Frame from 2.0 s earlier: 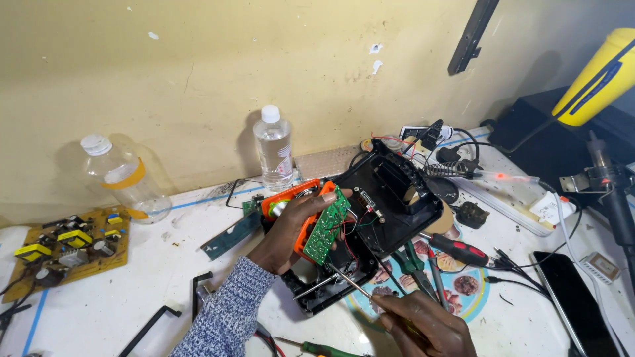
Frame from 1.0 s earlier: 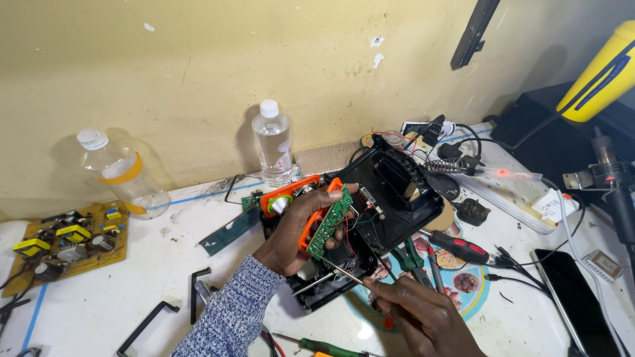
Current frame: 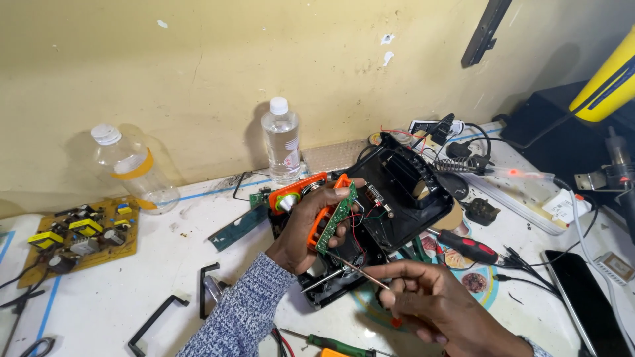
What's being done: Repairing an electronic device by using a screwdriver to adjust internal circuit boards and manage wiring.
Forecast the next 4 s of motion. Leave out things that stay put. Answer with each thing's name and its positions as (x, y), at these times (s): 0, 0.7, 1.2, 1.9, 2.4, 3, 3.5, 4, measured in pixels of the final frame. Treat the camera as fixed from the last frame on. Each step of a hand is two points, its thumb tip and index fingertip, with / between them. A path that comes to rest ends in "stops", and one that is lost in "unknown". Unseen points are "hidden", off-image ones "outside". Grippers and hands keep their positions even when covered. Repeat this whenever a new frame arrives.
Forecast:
orange panel with green circuit board: (333, 215) (331, 214) (336, 218) (332, 213) (332, 214) (335, 217) (346, 227) (346, 228)
yellow-handled screwdriver: (389, 291) (392, 287) (387, 297) (391, 297) (391, 297) (393, 287) (402, 289) (398, 302)
left hand: (343, 190)/(364, 180) (340, 185)/(363, 179) (351, 197)/(370, 185) (339, 184)/(364, 176) (337, 183)/(362, 177) (346, 192)/(347, 177) (365, 208)/(375, 183) (352, 192)/(377, 196)
right hand: (386, 299)/(365, 274) (381, 289)/(367, 270) (380, 289)/(357, 273) (390, 301)/(374, 282) (387, 301)/(373, 284) (407, 300)/(365, 275) (404, 292)/(379, 276) (400, 291)/(369, 279)

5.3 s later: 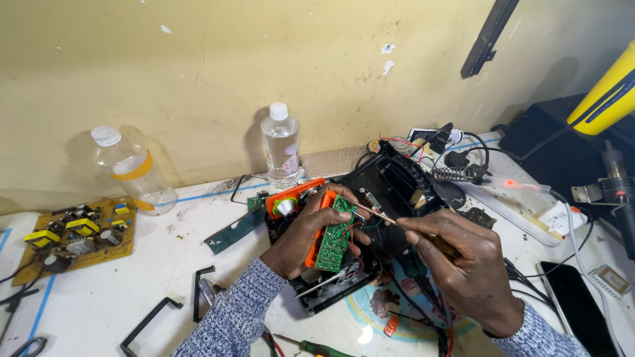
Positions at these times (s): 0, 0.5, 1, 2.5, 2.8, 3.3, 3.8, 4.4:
yellow-handled screwdriver: (409, 230) (410, 233) (411, 208) (408, 214) (414, 225) (415, 239) (415, 235) (417, 221)
left hand: (349, 214)/(352, 203) (349, 219)/(352, 205) (357, 231)/(358, 210) (346, 200)/(351, 194) (342, 195)/(360, 194) (341, 194)/(365, 196) (342, 195)/(364, 198) (334, 239)/(366, 203)
right hand: (410, 233)/(398, 221) (408, 235)/(398, 228) (417, 223)/(386, 204) (392, 224)/(372, 208) (409, 235)/(400, 217) (408, 249)/(401, 230) (411, 247)/(401, 229) (431, 238)/(395, 216)

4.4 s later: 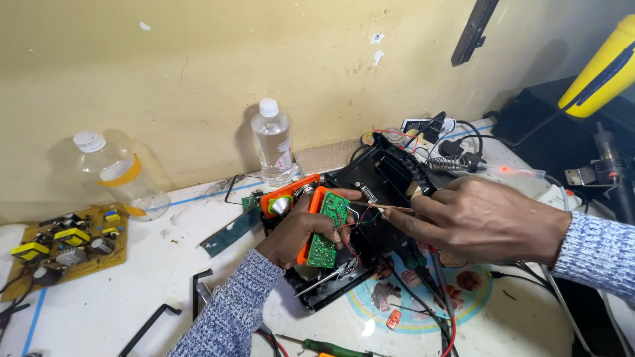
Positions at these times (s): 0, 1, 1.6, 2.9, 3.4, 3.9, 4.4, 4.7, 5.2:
orange panel with green circuit board: (324, 229) (327, 234) (325, 226) (340, 241) (346, 258) (347, 265) (355, 267) (349, 268) (327, 238)
yellow-handled screwdriver: (415, 212) (411, 212) (411, 243) (457, 268) (481, 287) stops
left hand: (332, 234)/(362, 196) (336, 244)/(357, 199) (344, 217)/(347, 195) (349, 249)/(344, 202) (347, 261)/(350, 236) (309, 316)/(308, 250) (323, 300)/(316, 268) (325, 282)/(320, 266) (308, 253)/(308, 254)
right hand: (429, 228)/(392, 208) (433, 224)/(385, 206) (404, 245)/(392, 226) (475, 283)/(464, 282) (403, 265)/(396, 238) (376, 265)/(362, 236) (384, 260)/(366, 235) (377, 266)/(361, 232) (352, 286)/(358, 259)

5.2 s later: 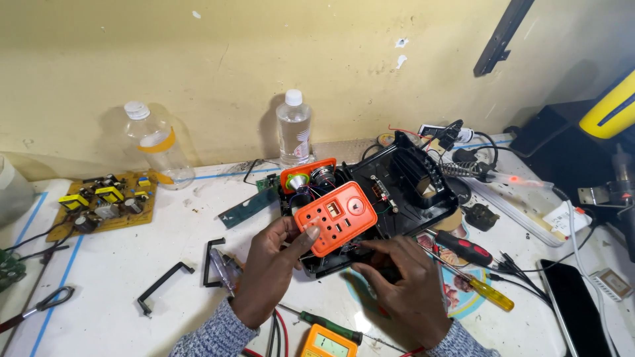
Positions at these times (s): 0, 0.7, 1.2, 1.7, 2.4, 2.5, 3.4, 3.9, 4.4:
orange panel with green circuit board: (335, 218) (330, 212) (325, 205) (324, 207) (348, 242) (349, 244) (350, 249) (348, 254) (348, 254)
left hand: (317, 228)/(316, 231) (309, 222)/(313, 220) (302, 212)/(306, 218) (303, 213)/(306, 215) (328, 251)/(326, 244) (329, 254)/(326, 243) (327, 266)/(331, 239) (325, 267)/(331, 248) (325, 268)/(335, 248)
right hand: (354, 266)/(362, 243) (356, 243)/(355, 233) (362, 247)/(339, 240) (333, 246)/(330, 240) (390, 245)/(387, 224) (393, 246)/(385, 228) (385, 245)/(377, 228) (382, 246)/(376, 230) (380, 251)/(369, 220)

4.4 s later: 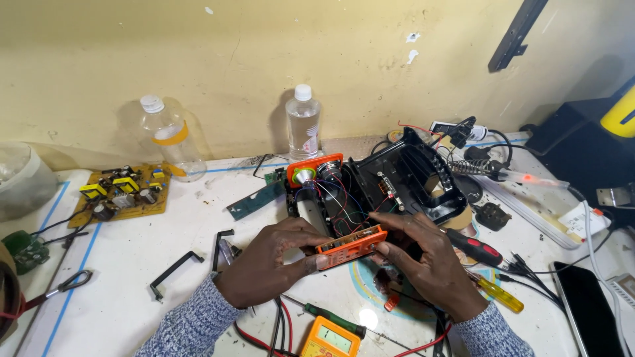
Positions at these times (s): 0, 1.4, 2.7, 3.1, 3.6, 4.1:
orange panel with green circuit board: (350, 247) (354, 246) (362, 238) (361, 227) (378, 218) (346, 203)
left hand: (326, 259)/(337, 241) (337, 248)/(345, 236) (370, 245)/(371, 223) (363, 225)/(358, 215) (393, 239)/(385, 183) (351, 176)/(339, 170)
right hand: (381, 244)/(372, 214) (390, 236)/(380, 227) (388, 231)/(377, 222) (400, 222)/(388, 210) (400, 210)/(389, 204) (467, 237)/(470, 227)

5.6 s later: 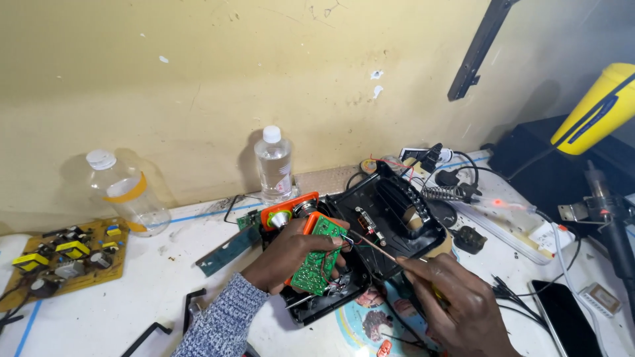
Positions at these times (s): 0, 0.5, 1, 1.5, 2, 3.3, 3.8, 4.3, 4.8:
yellow-handled screwdriver: (411, 272) (408, 274) (410, 263) (404, 259) (401, 247) (404, 259) (384, 253) stops
left hand: (339, 240)/(344, 221) (338, 243)/(352, 229) (348, 241)/(347, 234) (345, 244)/(350, 235) (344, 243)/(347, 232) (334, 227)/(349, 212) (331, 230)/(347, 219) stops
right hand: (413, 278)/(399, 257) (409, 282)/(395, 257) (405, 267)/(390, 251) (420, 282)/(381, 245) (392, 243)/(371, 255) (415, 266)/(383, 254) (384, 257)/(359, 244) (381, 256)/(359, 245) (387, 255)/(361, 242)

